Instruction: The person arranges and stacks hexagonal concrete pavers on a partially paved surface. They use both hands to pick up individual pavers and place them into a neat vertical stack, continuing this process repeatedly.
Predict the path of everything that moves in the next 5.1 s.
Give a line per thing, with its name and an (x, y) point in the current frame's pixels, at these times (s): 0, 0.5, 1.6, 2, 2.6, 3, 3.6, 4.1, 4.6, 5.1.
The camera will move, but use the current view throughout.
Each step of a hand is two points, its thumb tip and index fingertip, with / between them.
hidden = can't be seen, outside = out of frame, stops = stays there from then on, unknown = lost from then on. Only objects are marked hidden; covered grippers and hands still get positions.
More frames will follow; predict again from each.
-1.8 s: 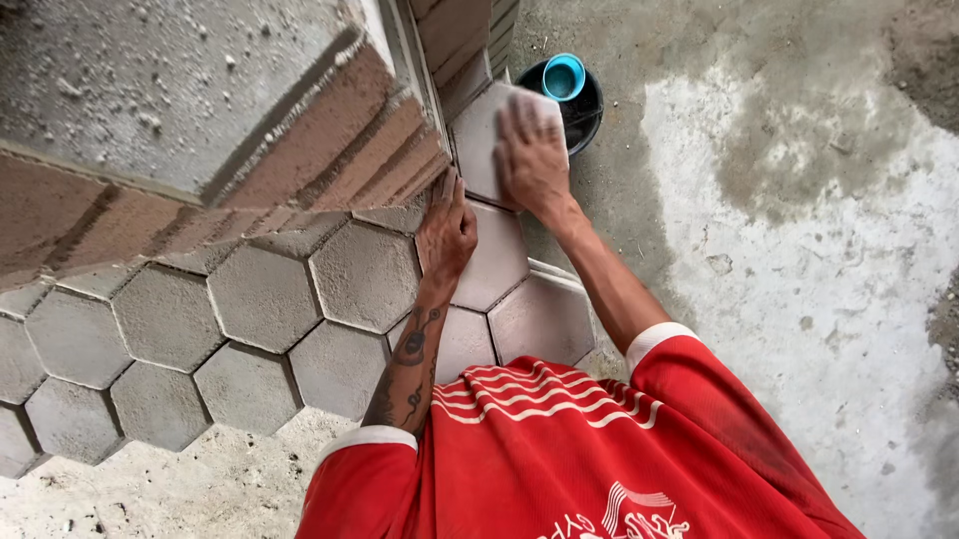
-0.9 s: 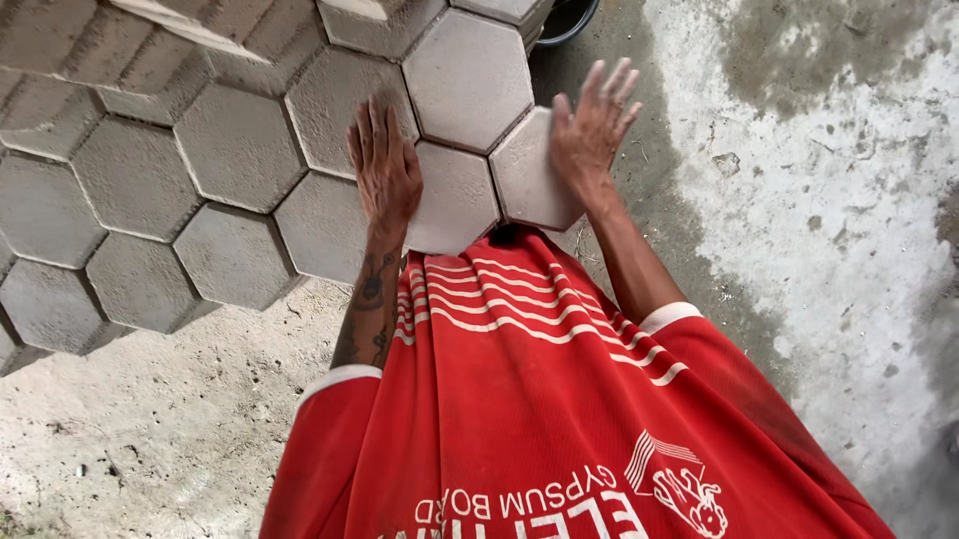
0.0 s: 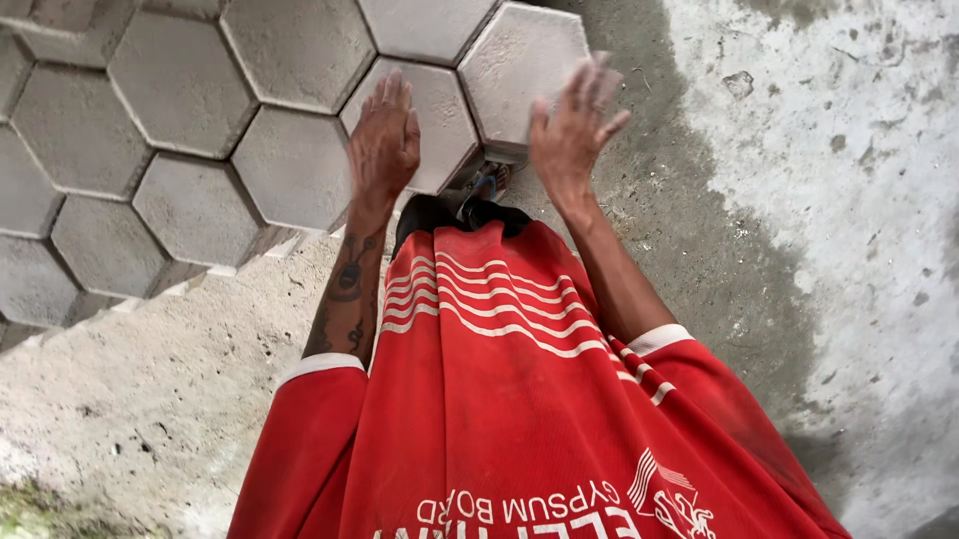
left hand: (412, 115)/(403, 83) (280, 180)/(270, 149) (202, 197)/(192, 162) (181, 153)/(148, 117) (175, 146)/(139, 109) (173, 149)/(143, 113) (173, 155)/(153, 123) (138, 233)/(106, 205) (131, 239)/(106, 209) (98, 225)/(64, 199)
right hand: (534, 102)/(581, 63) (370, 249)/(356, 204) (284, 276)/(266, 240) (281, 147)/(264, 104) (236, 160)/(210, 90) (208, 96)/(205, 21) (253, 189)/(230, 152) (250, 289)/(223, 259) (218, 261)/(181, 228) (188, 193)/(173, 142)

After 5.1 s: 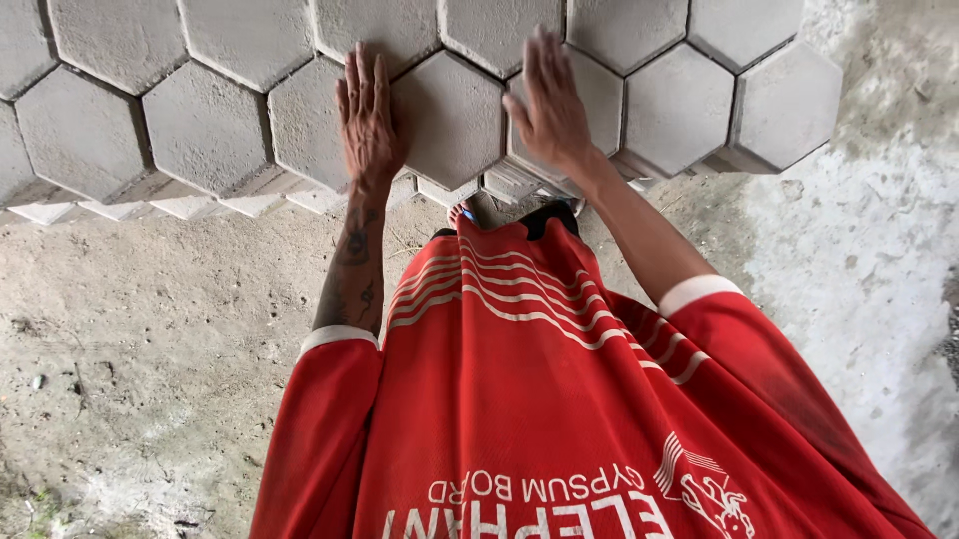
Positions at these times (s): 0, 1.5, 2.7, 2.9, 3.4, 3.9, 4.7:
left hand: (392, 95)/(376, 57) (373, 79)/(354, 41) (235, 53)/(224, 12) (234, 50)/(218, 8) (228, 54)/(215, 11) (212, 70)/(203, 30) (233, 122)/(230, 84)
right hand: (507, 94)/(531, 39) (430, 83)/(410, 33) (319, 60)/(347, 9) (276, 59)/outside (276, 86)/(277, 13) (287, 115)/(290, 55) (295, 162)/(275, 125)

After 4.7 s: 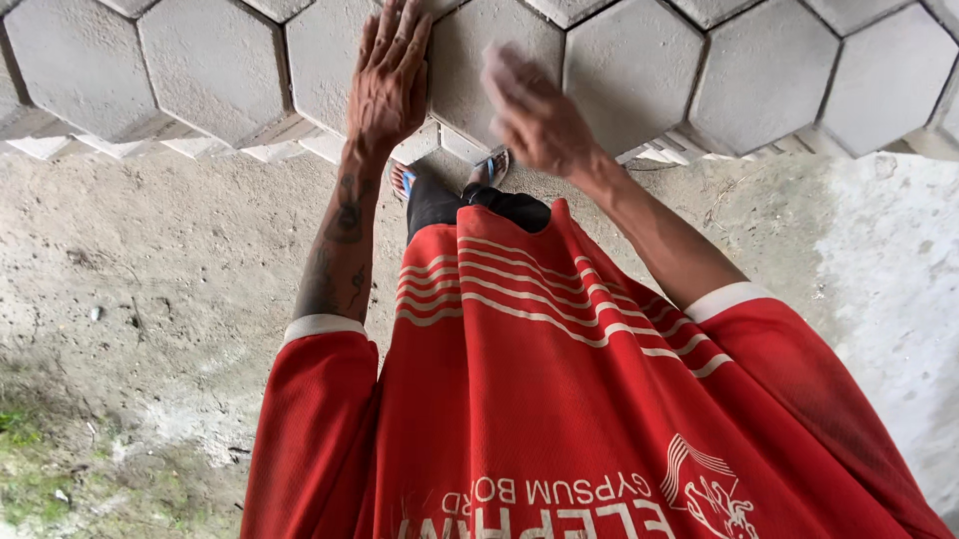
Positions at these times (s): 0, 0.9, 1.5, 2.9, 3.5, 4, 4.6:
left hand: (424, 61)/(426, 13) (376, 59)/(369, 13) (360, 50)/(351, 7) outside outside outside outside
right hand: (494, 115)/(485, 70) (495, 74)/(546, 15) (475, 81)/(448, 59) outside outside outside outside

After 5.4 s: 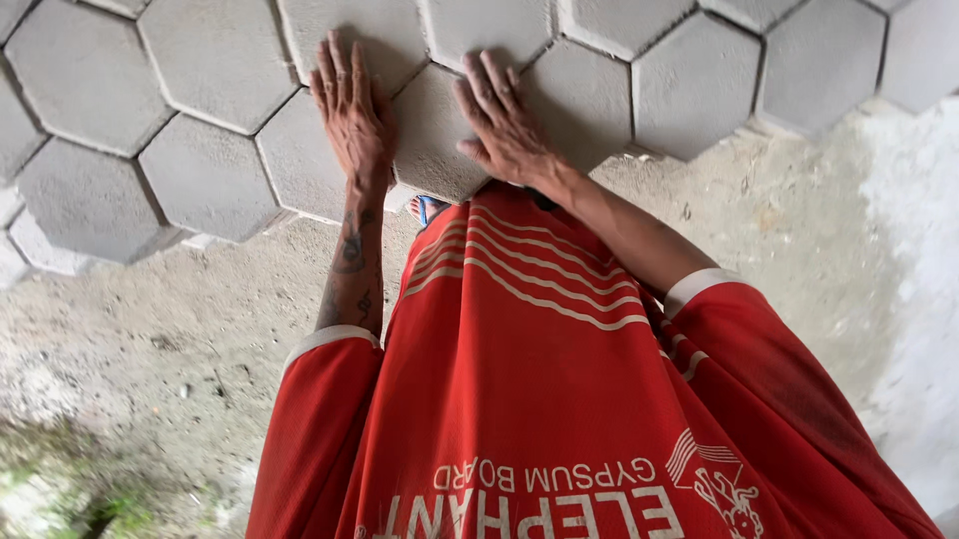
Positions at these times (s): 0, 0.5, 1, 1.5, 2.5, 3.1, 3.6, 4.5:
left hand: (374, 78)/(355, 42) (359, 98)/(350, 60) (335, 167)/(317, 130) (336, 174)/(321, 138) (336, 174)/(323, 138) (327, 173)/(312, 138) (217, 157)/(192, 118) (194, 150)/(169, 113)
right hand: (458, 145)/(457, 77) (444, 169)/(466, 122) (421, 184)/(432, 129) (404, 203)/(403, 139) (437, 185)/(467, 134) (374, 179)/(386, 119) (286, 187)/(314, 133) (232, 249)/(232, 185)

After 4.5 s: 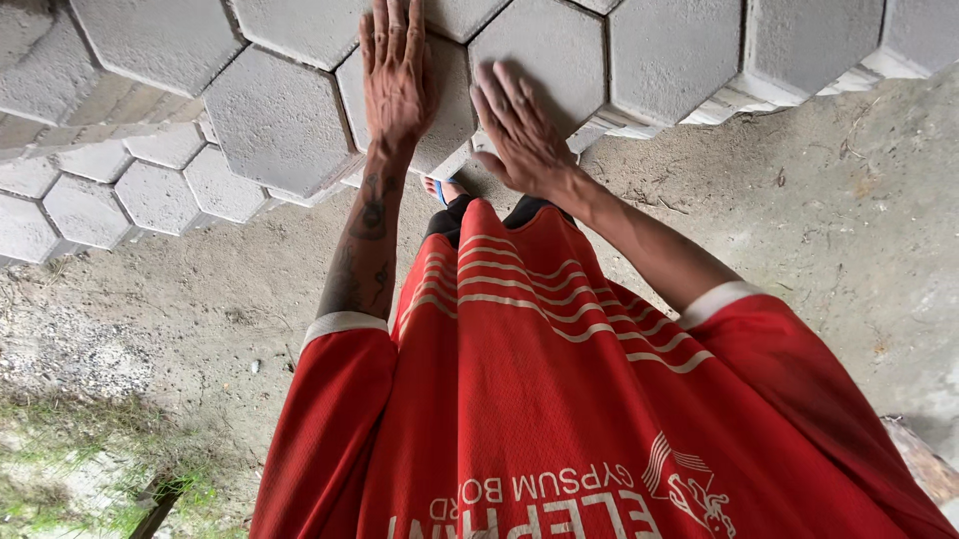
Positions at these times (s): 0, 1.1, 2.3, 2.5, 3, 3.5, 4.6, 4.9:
left hand: (428, 47)/outside (428, 43)/outside outside outside outside outside outside outside
right hand: (471, 158)/(471, 86) (487, 169)/(494, 101) outside outside (561, 22)/outside (576, 14)/outside (596, 25)/outside (607, 26)/outside

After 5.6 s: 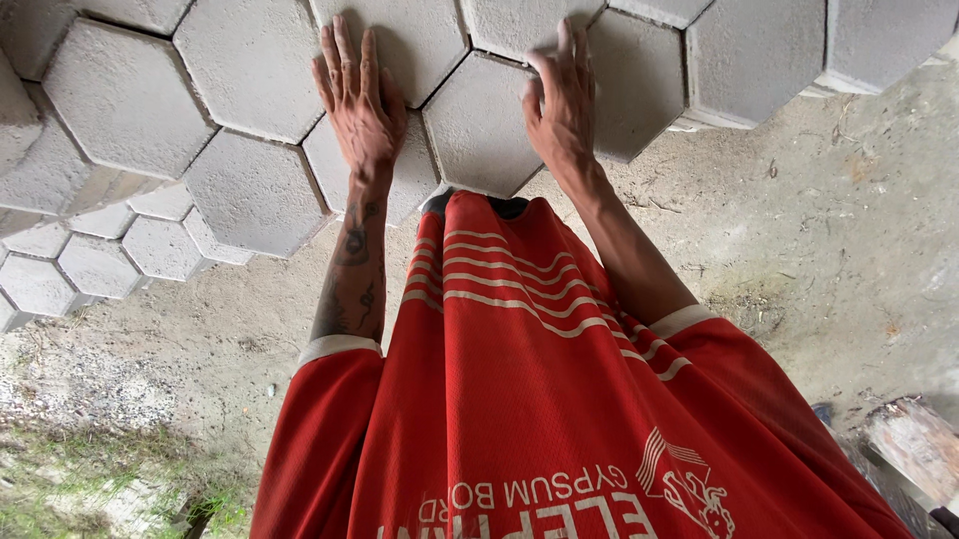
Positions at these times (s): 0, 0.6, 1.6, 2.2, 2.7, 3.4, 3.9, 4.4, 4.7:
left hand: (384, 71)/(369, 30) (384, 71)/(368, 27) (393, 70)/(373, 27) (462, 56)/(450, 6) (391, 60)/(346, 10) (363, 69)/(329, 25) (236, 106)/(211, 67) (235, 113)/(204, 76) (231, 148)/(197, 118)
right hand: (540, 80)/(530, 55) (537, 95)/(521, 51) (592, 91)/(557, 47) (546, 49)/outside outside (425, 25)/outside (361, 4)/outside (296, 96)/(285, 22) (295, 91)/(286, 24)

